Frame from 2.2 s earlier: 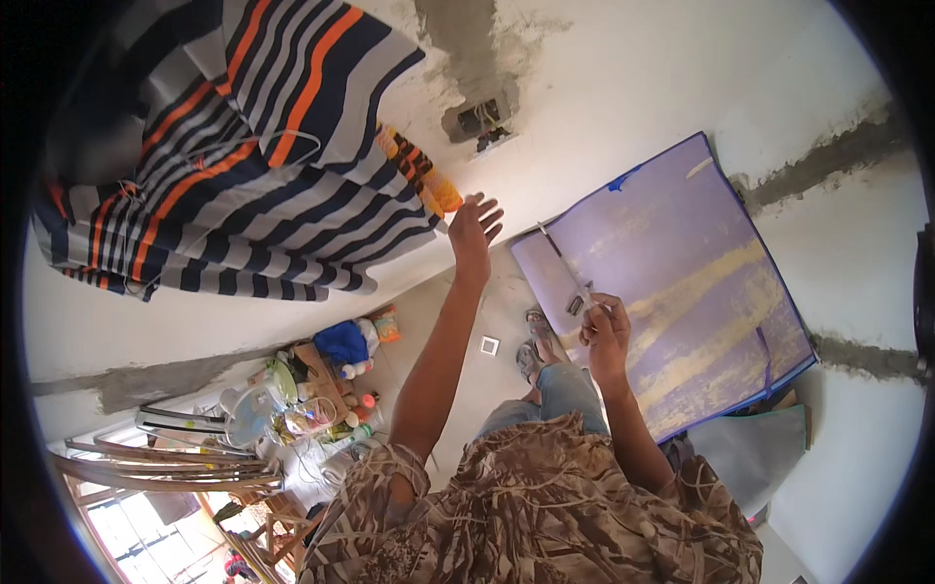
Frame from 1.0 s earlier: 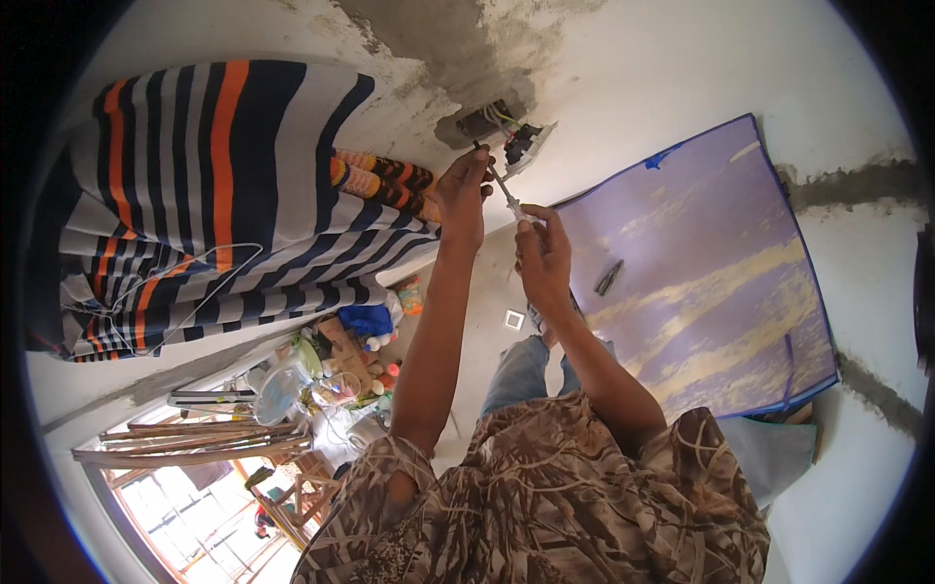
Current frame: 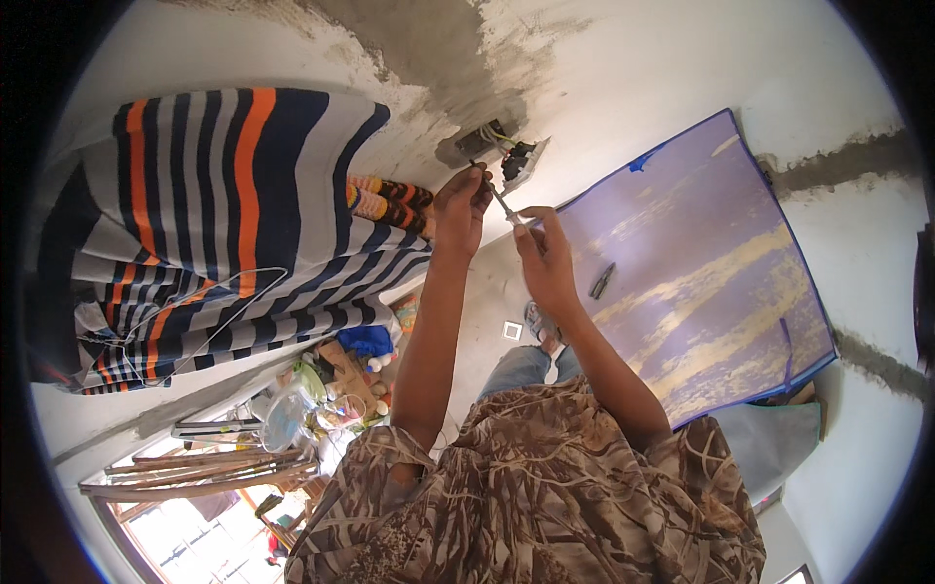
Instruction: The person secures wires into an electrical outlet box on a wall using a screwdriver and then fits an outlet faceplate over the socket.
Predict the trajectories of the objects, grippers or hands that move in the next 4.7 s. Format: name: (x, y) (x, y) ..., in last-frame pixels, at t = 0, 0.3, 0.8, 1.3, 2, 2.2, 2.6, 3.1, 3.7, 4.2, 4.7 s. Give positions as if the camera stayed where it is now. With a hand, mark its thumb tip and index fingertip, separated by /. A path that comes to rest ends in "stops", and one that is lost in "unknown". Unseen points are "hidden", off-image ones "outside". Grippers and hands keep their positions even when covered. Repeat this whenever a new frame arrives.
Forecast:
clear-handled screwdriver: (508, 213) (512, 211) (517, 211) (517, 212) (523, 203) (527, 202) (526, 206) (520, 213) stops
left hand: (474, 173)/(479, 167) (483, 168)/(486, 164) (486, 164)/(491, 165) (485, 160)/(488, 161) (488, 151)/(490, 151) (493, 151)/(495, 152) (495, 153)/(497, 157) (487, 160)/(497, 162) (495, 168)/(504, 171) (497, 180)/(503, 181) (527, 220)/(523, 231)
right hand: (524, 225)/(524, 217) (520, 237)/(526, 212) (530, 239)/(528, 228) (532, 233)/(532, 218) (550, 223)/(533, 216) (539, 227)/(532, 208) (552, 230)/(535, 216) (558, 233)/(527, 236) (559, 239)/(538, 240) (528, 247)/(529, 241) (538, 239)/(541, 232)

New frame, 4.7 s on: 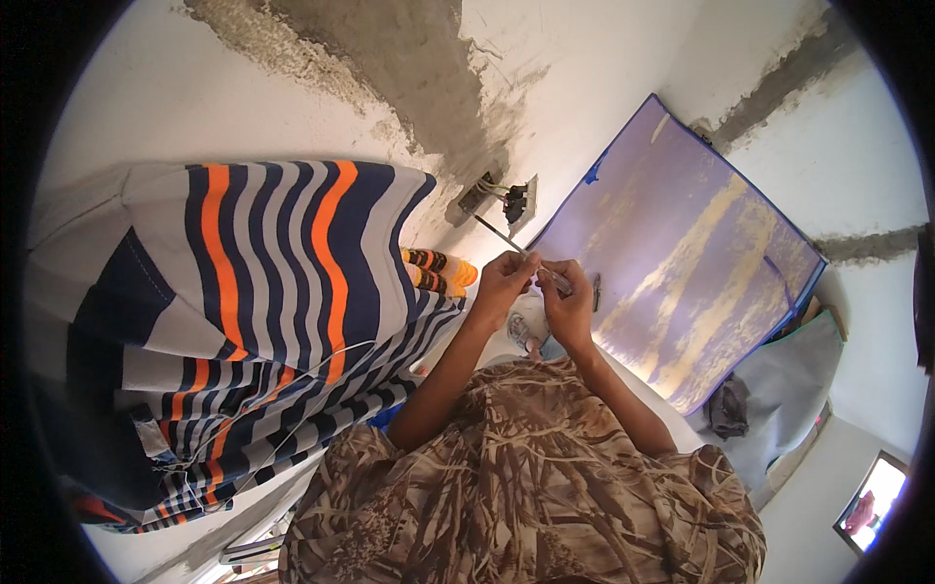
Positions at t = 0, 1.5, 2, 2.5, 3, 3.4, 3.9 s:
left hand: (531, 255)/(529, 266) (530, 249)/(536, 250) (533, 258)/(535, 246) (527, 253)/(528, 243) stops
right hand: (548, 267)/(547, 260) (559, 275)/(545, 282) (555, 267)/(550, 268) (552, 276)/(547, 277) (548, 275)/(546, 281) (547, 279)/(548, 280) (551, 278)/(543, 287)

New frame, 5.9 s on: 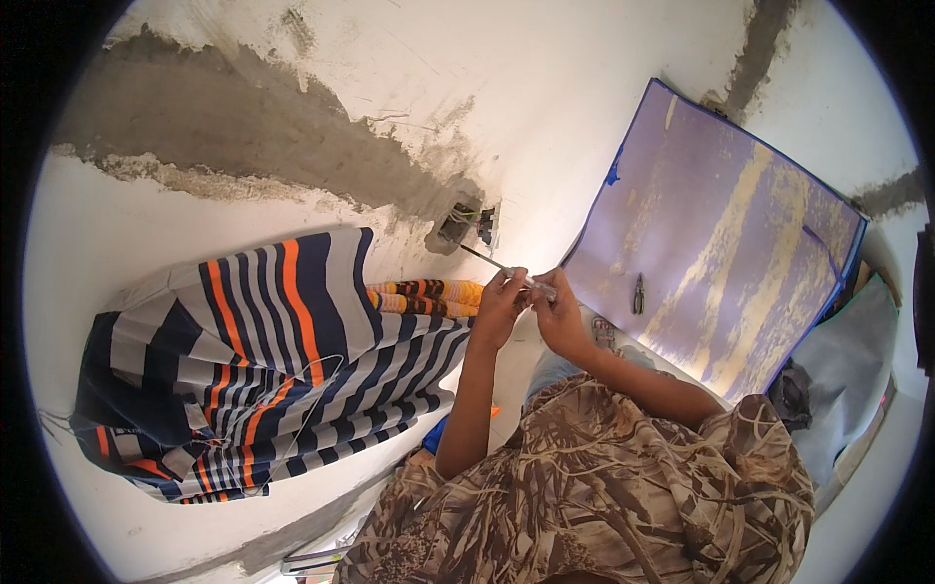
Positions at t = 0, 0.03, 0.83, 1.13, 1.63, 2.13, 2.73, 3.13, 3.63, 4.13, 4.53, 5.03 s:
clear-handled screwdriver: (510, 273) (509, 274) (511, 277) (512, 274) (513, 272) (515, 272) (513, 274) (514, 271) (514, 275) (510, 272) (524, 281) (577, 248)
left hand: (521, 276)/(524, 268) (522, 276)/(524, 268) (514, 274)/(514, 256) (520, 277)/(516, 262) (517, 272)/(515, 257) (516, 268)/(516, 252) (523, 275)/(521, 259) (525, 272)/(524, 259) (520, 275)/(521, 257) (510, 266)/(511, 258) (485, 264)/(492, 270) (454, 236)/(461, 236)
right hand: (537, 284)/(538, 281) (535, 286)/(536, 282) (541, 286)/(537, 296) (539, 287)/(540, 290) (540, 286)/(539, 287) (539, 285)/(539, 285) (539, 283)/(538, 276) (542, 280)/(541, 278) (540, 284)/(540, 284) (533, 292)/(538, 284) (550, 297)/(552, 295) (604, 278)/(601, 273)

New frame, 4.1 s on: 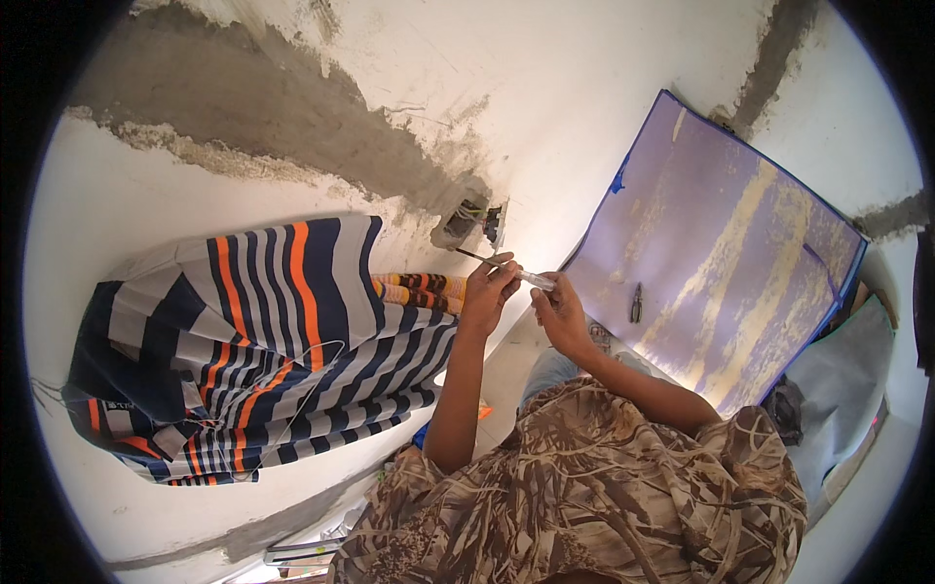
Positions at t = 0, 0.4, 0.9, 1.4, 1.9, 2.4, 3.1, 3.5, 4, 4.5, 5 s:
clear-handled screwdriver: (513, 272) (526, 281) (580, 251) (541, 194) (521, 195) (520, 193) (525, 193) (525, 194) (528, 192) (477, 266) (534, 233)
white wired electrical socket: (495, 225) (495, 225) (495, 225) (501, 222) (497, 220) (497, 221) (501, 220) (502, 220) (498, 220) (474, 243) (474, 243)
left hand: (513, 266)/(514, 258) (488, 262)/(494, 268) (459, 233)/(465, 234) (456, 232)/(463, 235) (454, 232)/(464, 234) (457, 231)/(464, 236) (458, 231)/(467, 234) (458, 231)/(468, 233) (461, 248)/(468, 245) (474, 343)/(481, 342) (491, 303)/(496, 319)
right hand: (534, 292)/(539, 285) (551, 299)/(553, 297) (606, 282)/(602, 277) (507, 242)/(526, 207) (489, 241)/(505, 199) (490, 242)/(504, 198) (493, 241)/(508, 199) (494, 241)/(508, 200) (495, 239)/(511, 194) (464, 283)/(483, 250) (549, 244)/(555, 240)

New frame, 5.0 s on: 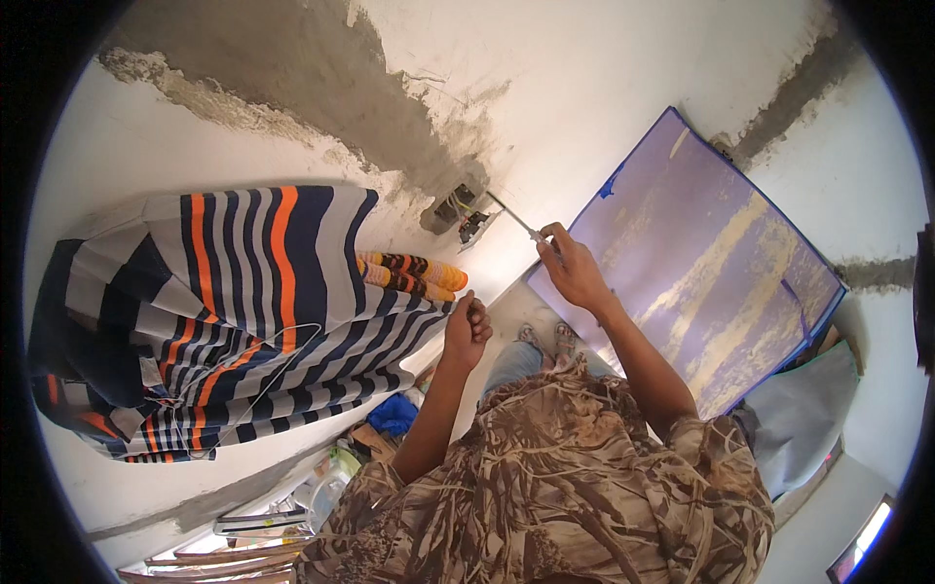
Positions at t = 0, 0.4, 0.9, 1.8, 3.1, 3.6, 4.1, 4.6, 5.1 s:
left hand: (470, 293)/(473, 310) (493, 310)/(497, 323) (504, 258)/(516, 257) (510, 234)/(525, 234) (515, 224)/(527, 224) stops
right hand: (541, 242)/(547, 239) (537, 239)/(536, 235) (537, 236)/(534, 240) (530, 244)/(527, 244) (536, 244)/(534, 238) (538, 250)/(535, 231) (541, 244)/(538, 228) (540, 246)/(537, 229) (542, 245)/(533, 236)

